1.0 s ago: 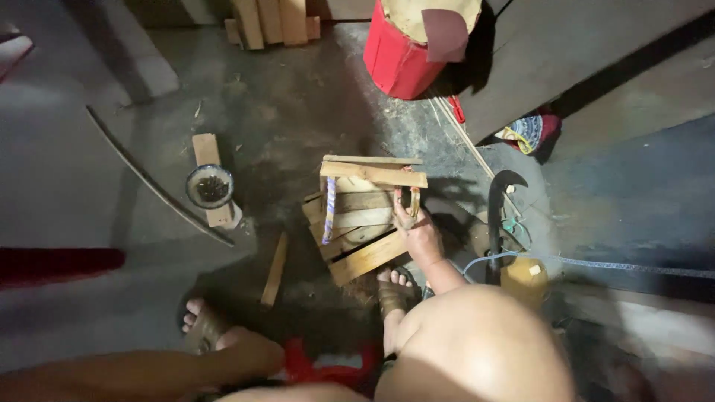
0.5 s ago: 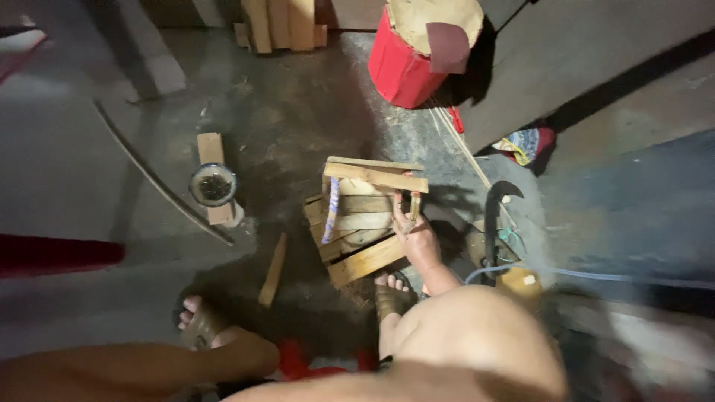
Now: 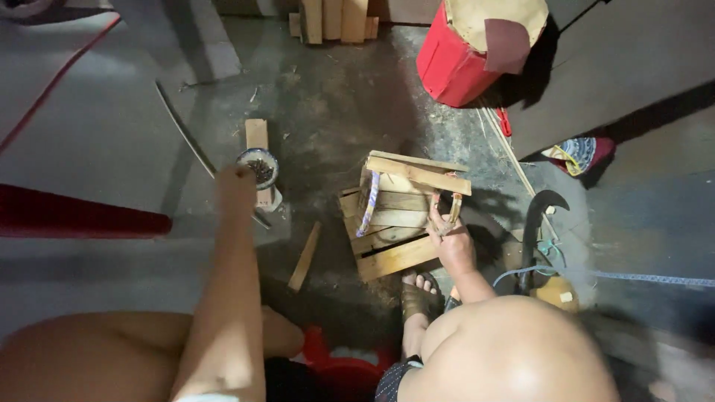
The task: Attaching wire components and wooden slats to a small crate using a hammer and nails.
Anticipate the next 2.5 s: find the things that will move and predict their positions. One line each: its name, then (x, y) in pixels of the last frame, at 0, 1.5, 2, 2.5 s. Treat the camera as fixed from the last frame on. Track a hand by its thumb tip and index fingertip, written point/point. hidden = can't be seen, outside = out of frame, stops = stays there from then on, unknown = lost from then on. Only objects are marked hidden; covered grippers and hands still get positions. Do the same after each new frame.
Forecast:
left hand: (246, 174)/(250, 184) (249, 168)/(249, 170) (248, 178)/(249, 174) (268, 192)/(265, 184)

